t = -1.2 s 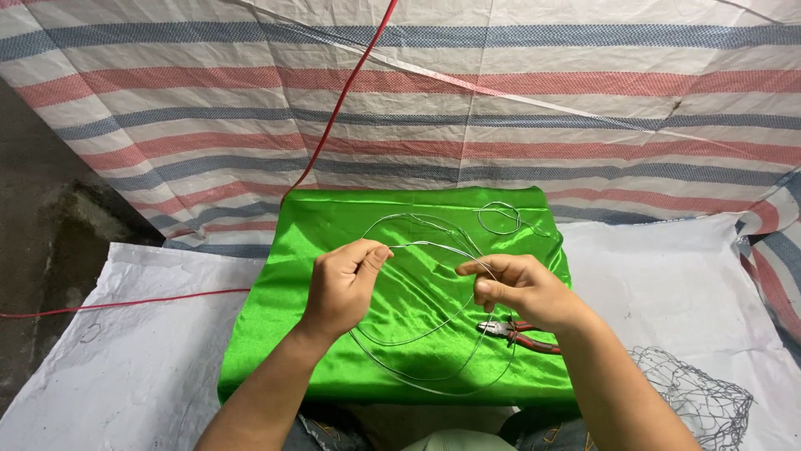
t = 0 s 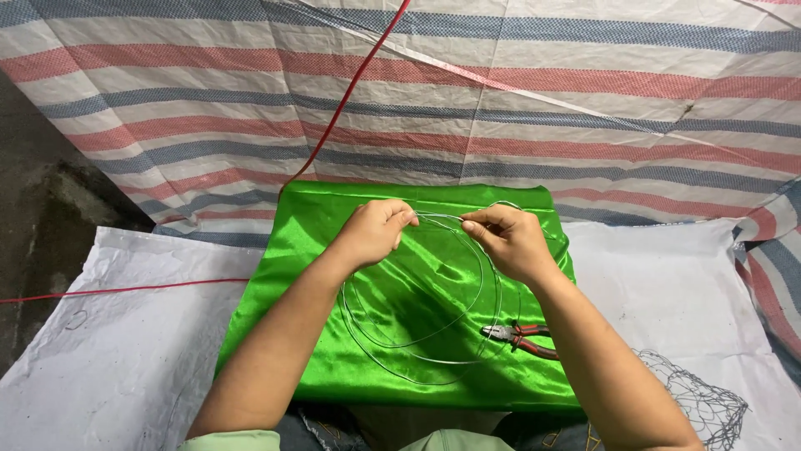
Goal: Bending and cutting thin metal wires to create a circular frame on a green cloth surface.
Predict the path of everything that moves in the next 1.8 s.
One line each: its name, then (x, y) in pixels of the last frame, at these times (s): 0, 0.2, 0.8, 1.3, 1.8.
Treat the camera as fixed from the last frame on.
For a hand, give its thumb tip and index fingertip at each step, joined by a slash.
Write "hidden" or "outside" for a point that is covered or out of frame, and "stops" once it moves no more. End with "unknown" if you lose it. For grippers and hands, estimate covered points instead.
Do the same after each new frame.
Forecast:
left hand: (408, 214)/(415, 226) (410, 222)/(417, 235) (369, 260)/(355, 244) (373, 263)/(373, 257) (354, 252)/(359, 240)
right hand: (465, 229)/(464, 223) (463, 243)/(461, 242) (465, 253)/(468, 242) (478, 253)/(479, 255) (446, 323)/(446, 308)

